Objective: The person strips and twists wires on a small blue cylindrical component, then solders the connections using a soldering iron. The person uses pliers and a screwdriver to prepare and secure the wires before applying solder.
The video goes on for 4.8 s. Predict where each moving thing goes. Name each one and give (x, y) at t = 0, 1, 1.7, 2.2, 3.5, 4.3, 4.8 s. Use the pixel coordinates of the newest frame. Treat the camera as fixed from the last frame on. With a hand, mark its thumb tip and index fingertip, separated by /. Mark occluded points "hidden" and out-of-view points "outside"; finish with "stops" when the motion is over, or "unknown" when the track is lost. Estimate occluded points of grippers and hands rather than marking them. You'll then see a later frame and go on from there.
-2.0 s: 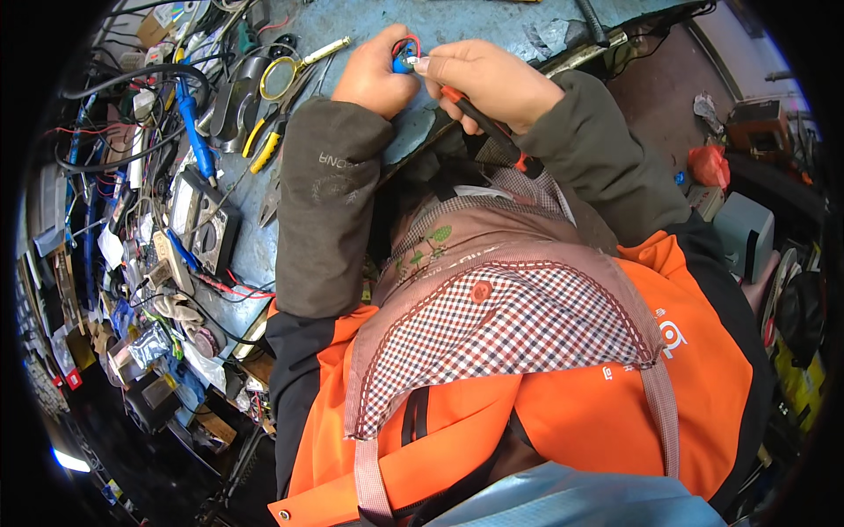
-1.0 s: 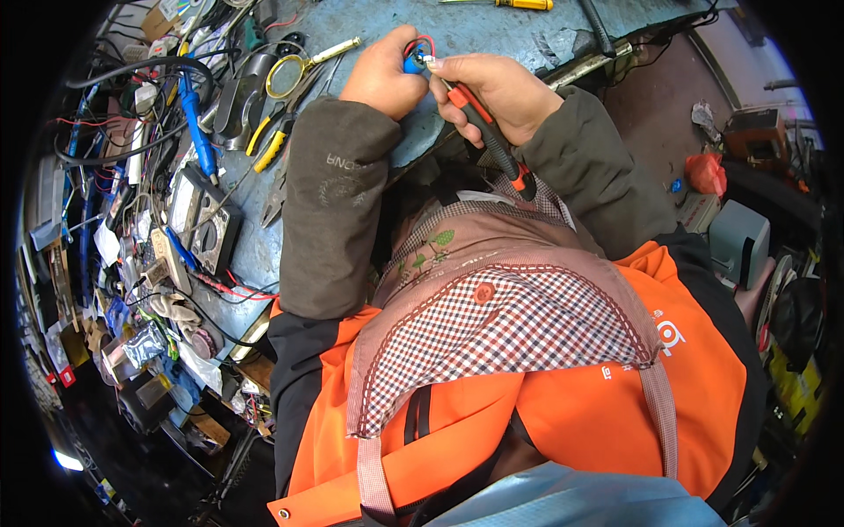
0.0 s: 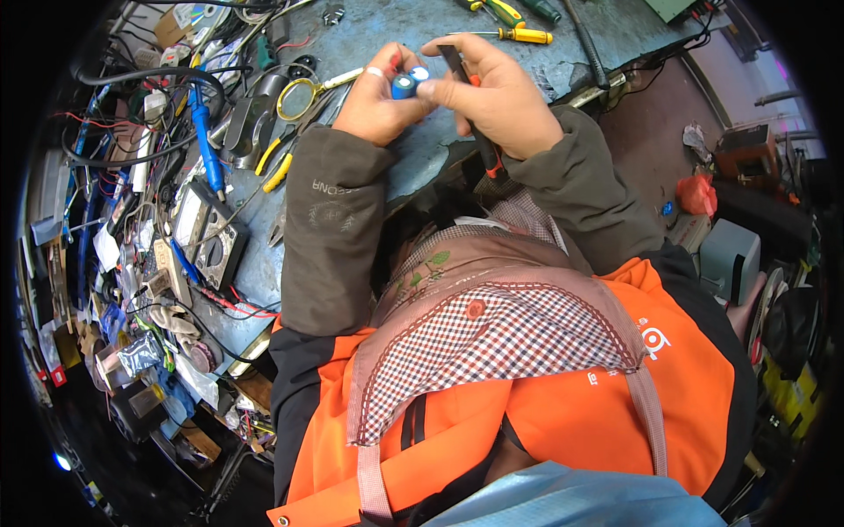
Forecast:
blue battery pack with wires: (407, 83) (417, 82) (424, 92) stops
red and black utility knife: (477, 121) (474, 116) (501, 144) (500, 152) (490, 154) (509, 150) (505, 151)
left hand: (429, 99)/(417, 69) (428, 97)/(434, 72) (433, 115)/(439, 85) (434, 117)/(442, 89) (426, 117)/(439, 87) (430, 114)/(431, 91) (450, 112)/(442, 82)
right hand: (422, 85)/(425, 78) (453, 88)/(461, 111) (451, 100)/(463, 126) (447, 102)/(460, 131) (449, 104)/(459, 128) (459, 97)/(462, 124) (462, 92)/(465, 120)

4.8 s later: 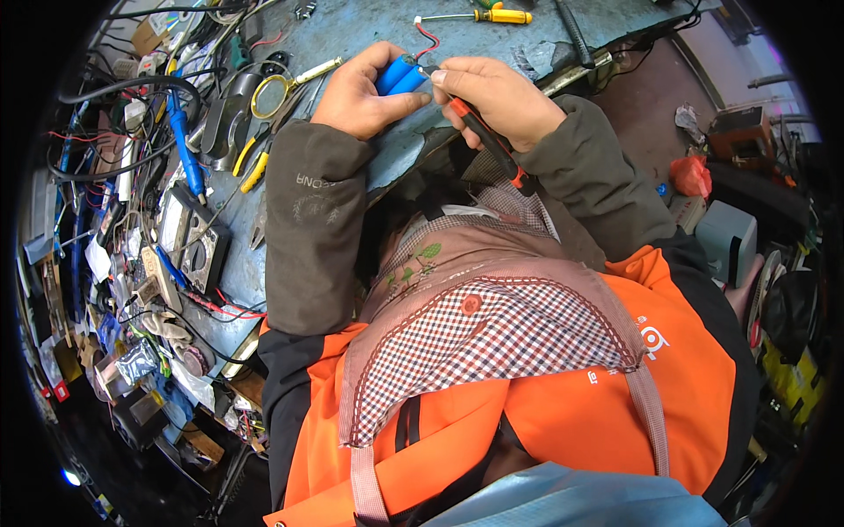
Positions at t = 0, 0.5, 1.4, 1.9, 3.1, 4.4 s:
blue battery pack with wires: (400, 76) (399, 75) (314, 50) (172, 102) (258, 227) (271, 221)
red and black utility knife: (484, 136) (485, 145) (465, 109) (437, 36) stops
yellow-handled needle-nose pliers: (261, 146) (261, 146) (261, 146) (261, 146) (261, 147) (373, 274)
left hand: (425, 99)/(416, 68) (414, 99)/(426, 60) (351, 50)/(329, 25) (191, 72)/(179, 80) (276, 198)/(255, 214) (293, 197)/(273, 210)
right hand: (435, 77)/(440, 106) (433, 78)/(438, 109) (429, 63)/(437, 83) (411, 113)/(410, 109) (279, 129)/(272, 120) (430, 277)/(393, 239)

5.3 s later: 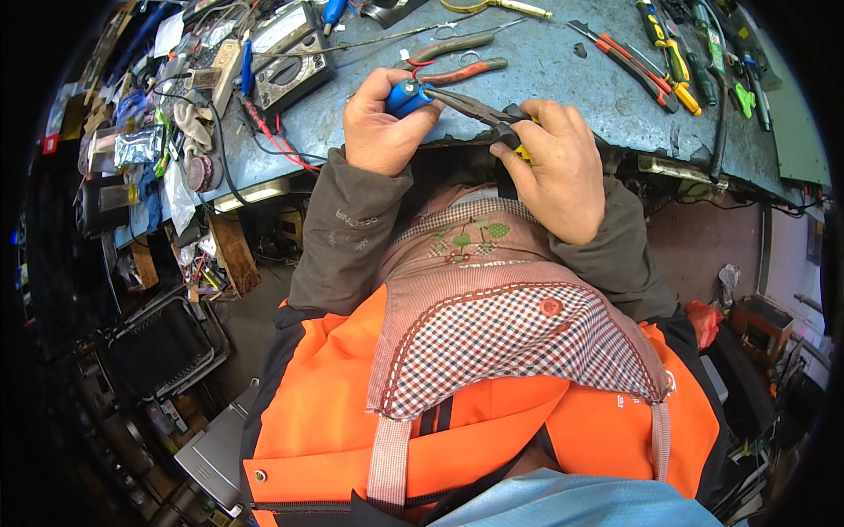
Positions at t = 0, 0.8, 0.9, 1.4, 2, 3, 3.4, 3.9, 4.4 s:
blue battery pack with wires: (406, 97) (412, 94) (412, 96) (416, 99) (409, 99) (419, 104) stops
yellow-handled needle-nose pliers: (501, 123) (505, 125) (501, 120) (508, 134) (492, 137) (496, 149) (505, 156) stops
right hand: (503, 152)/(518, 137) (501, 164)/(523, 152) (506, 156)/(528, 139) (498, 165)/(525, 159) (484, 164)/(505, 177) (511, 157)/(512, 185) (502, 176)/(492, 191) (493, 166)/(484, 185) (493, 167)/(483, 184)

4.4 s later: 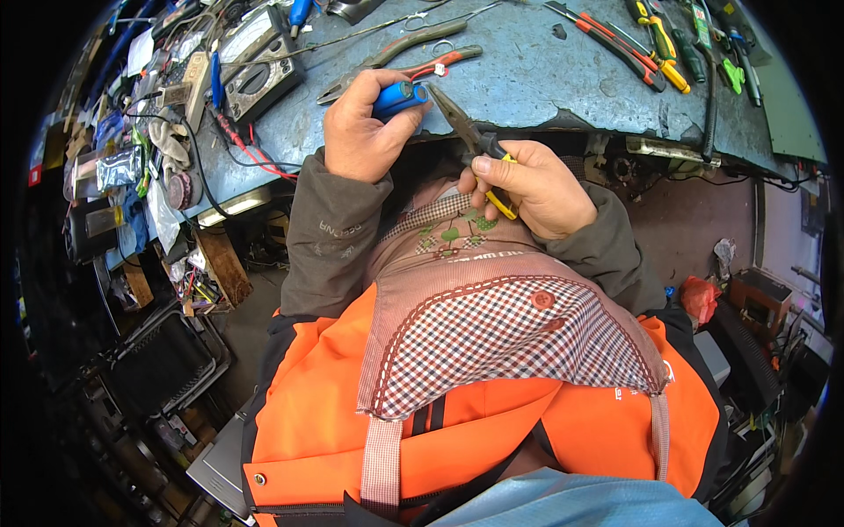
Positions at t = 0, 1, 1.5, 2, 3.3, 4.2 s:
left hand: (424, 105)/(405, 82) (421, 104)/(403, 83) (424, 104)/(404, 84) (416, 102)/(400, 83) (400, 106)/(397, 86) (401, 106)/(398, 87)
right hand: (474, 160)/(465, 178) (474, 159)/(462, 177) (472, 161)/(463, 177) (474, 170)/(462, 188) (469, 169)/(453, 188) (469, 170)/(461, 195)

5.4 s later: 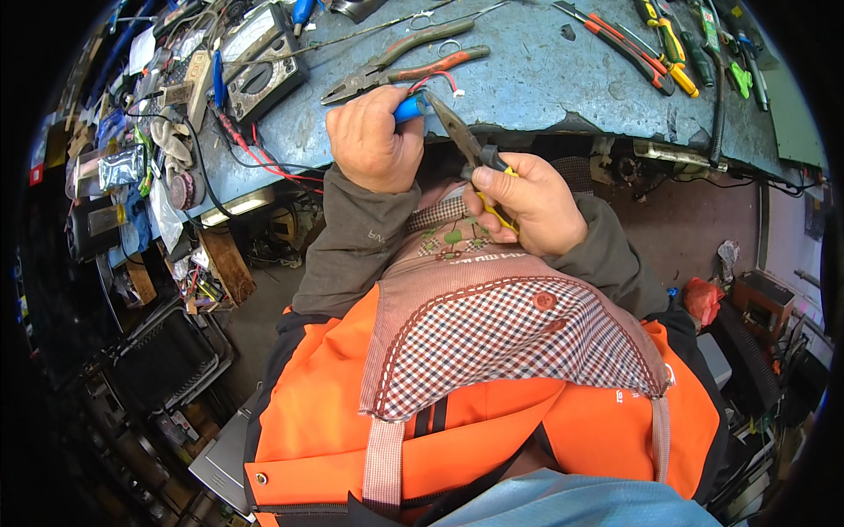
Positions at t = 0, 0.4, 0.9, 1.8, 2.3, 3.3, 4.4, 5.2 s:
blue battery pack with wires: (410, 107) (405, 105) (388, 102) (423, 74) (425, 75) (414, 69) (461, 86) (465, 74)
yellow-handled needle-nose pliers: (480, 157) (473, 158) (530, 129) (594, 73) stops
left hand: (407, 110)/(405, 89) (405, 108)/(403, 87) (413, 102)/(384, 88) (385, 42)/(453, 43) (409, 46)/(441, 49) (374, 39)/(426, 43) (484, 104)/(471, 63) (487, 84)/(471, 60)
right hand: (476, 172)/(470, 199) (474, 173)/(456, 187) (517, 164)/(521, 158) (443, 72)/(434, 56) (442, 57)/(434, 44) (476, 44)/(475, 26) (485, 52)/(479, 20) (618, 49)/(623, 38)

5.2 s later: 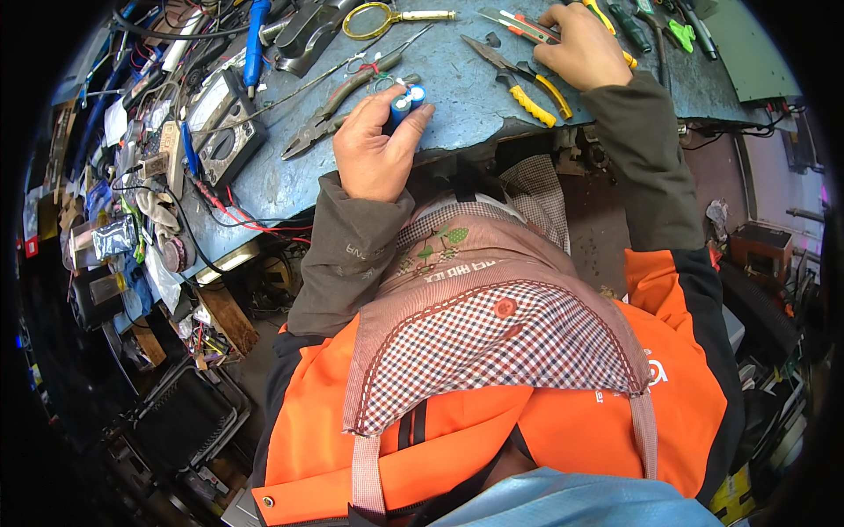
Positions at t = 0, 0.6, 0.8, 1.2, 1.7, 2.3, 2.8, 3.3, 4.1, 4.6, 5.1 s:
blue battery pack with wires: (404, 107) (405, 107) (406, 110) (406, 118) (404, 120) (403, 120) (402, 119) (413, 123) (405, 110) (370, 107) (376, 124)
red and black utility knife: (542, 33) (479, 130) (477, 135) (478, 137) (475, 140) (474, 140) (477, 138) (513, 35) (546, 59) stops
left hand: (426, 112)/(407, 92) (427, 114)/(409, 98) (428, 118)/(412, 101) (450, 146)/(414, 103) (450, 137)/(415, 113) (447, 139)/(414, 108) (441, 132)/(410, 106) (414, 129)/(417, 103) (401, 128)/(386, 74) (339, 99)/(358, 69) (360, 112)/(389, 79)
right hand: (548, 43)/(551, 30) (477, 144)/(455, 99) (476, 146)/(453, 106) (475, 151)/(452, 112) (473, 152)/(448, 112) (465, 159)/(448, 117) (472, 151)/(454, 108) (495, 53)/(494, 22) (443, 97)/(437, 97) (421, 155)/(405, 121) (407, 121)/(395, 103)

